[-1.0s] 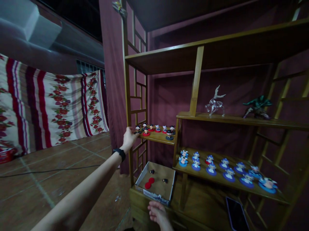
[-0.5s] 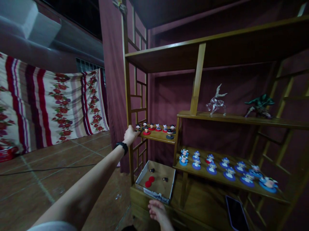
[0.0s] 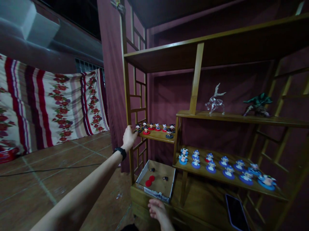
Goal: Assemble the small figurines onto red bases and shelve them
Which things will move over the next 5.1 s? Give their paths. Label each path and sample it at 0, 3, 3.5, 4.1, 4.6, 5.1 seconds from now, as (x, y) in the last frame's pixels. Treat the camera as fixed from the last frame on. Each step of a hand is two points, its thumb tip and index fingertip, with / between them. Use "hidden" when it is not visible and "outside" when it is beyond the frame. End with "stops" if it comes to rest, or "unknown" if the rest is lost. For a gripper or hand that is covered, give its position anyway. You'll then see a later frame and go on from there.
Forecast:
small black-haired figurine: (166, 178) (166, 178) (164, 177) (162, 170) (164, 168) (163, 168)
small black-haired figurine: (153, 169) (153, 169) (154, 172) (156, 175) stops
left hand: (139, 132)/(134, 127) (149, 177)/(149, 175) unknown
right hand: (150, 204)/(151, 202) (162, 188)/(159, 185) (166, 181)/(164, 176) (163, 169)/(163, 169) stops

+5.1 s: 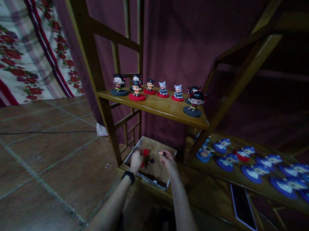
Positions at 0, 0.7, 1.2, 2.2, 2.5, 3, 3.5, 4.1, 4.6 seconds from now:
small black-haired figurine: (162, 153) (154, 157) (151, 156) (153, 155) (153, 155) (151, 156) (151, 157) (149, 158) (146, 155)
round red base: (142, 164) (147, 160) (146, 156) (148, 155) (148, 155) (147, 156) (147, 157) (145, 159) (144, 159)
right hand: (161, 154)/(161, 152) (153, 157)/(154, 154) (151, 158)/(151, 153) (153, 155)/(153, 152) (152, 156)/(152, 152) (150, 156)/(150, 153) (151, 158)/(149, 154) (149, 160)/(146, 154) (147, 158)/(148, 157)

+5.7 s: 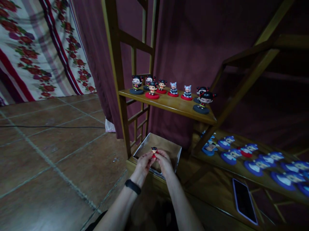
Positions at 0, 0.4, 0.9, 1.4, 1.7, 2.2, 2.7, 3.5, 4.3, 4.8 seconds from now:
small black-haired figurine: (154, 150) (155, 154) (157, 184) (157, 195) (156, 196) (156, 194) (154, 193) stops
round red base: (154, 156) (154, 161) (156, 194) (155, 206) (155, 208) (156, 205) (152, 203) (152, 203) (151, 206) (151, 203)
left hand: (154, 154)/(153, 153) (154, 158)/(154, 156) (156, 188)/(154, 187) (156, 200)/(153, 198) (157, 202)/(154, 199) (157, 202)/(156, 196) (155, 200)/(152, 191) (153, 201)/(153, 195) (153, 201)/(153, 196) (153, 198)/(153, 195)
right hand: (156, 154)/(157, 151) (156, 158)/(157, 156) (157, 192)/(158, 186) (156, 203)/(157, 196) (155, 204)/(156, 198) (157, 203)/(158, 196) (155, 204)/(157, 190) (153, 202)/(154, 189) (152, 202)/(154, 194) (152, 202)/(154, 195)

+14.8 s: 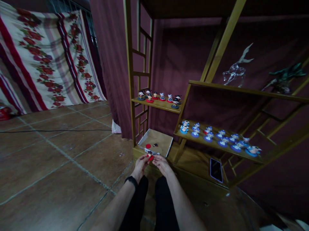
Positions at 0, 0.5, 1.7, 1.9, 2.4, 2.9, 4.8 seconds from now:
small black-haired figurine: (150, 155) (150, 155) (149, 155) (149, 155) (150, 155) (154, 157) (167, 102)
round red base: (151, 158) (151, 159) (150, 159) (150, 159) (151, 158) (153, 162) (167, 106)
left hand: (150, 158)/(148, 155) (150, 158)/(149, 155) (150, 158)/(149, 156) (150, 158)/(148, 155) (151, 158)/(149, 156) (153, 161)/(152, 157) (170, 105)/(166, 104)
right hand: (156, 165)/(155, 157) (156, 161)/(156, 157) (157, 158)/(156, 156) (159, 156)/(156, 156) (161, 154)/(156, 155) (154, 160)/(153, 157) (160, 157)/(158, 156)

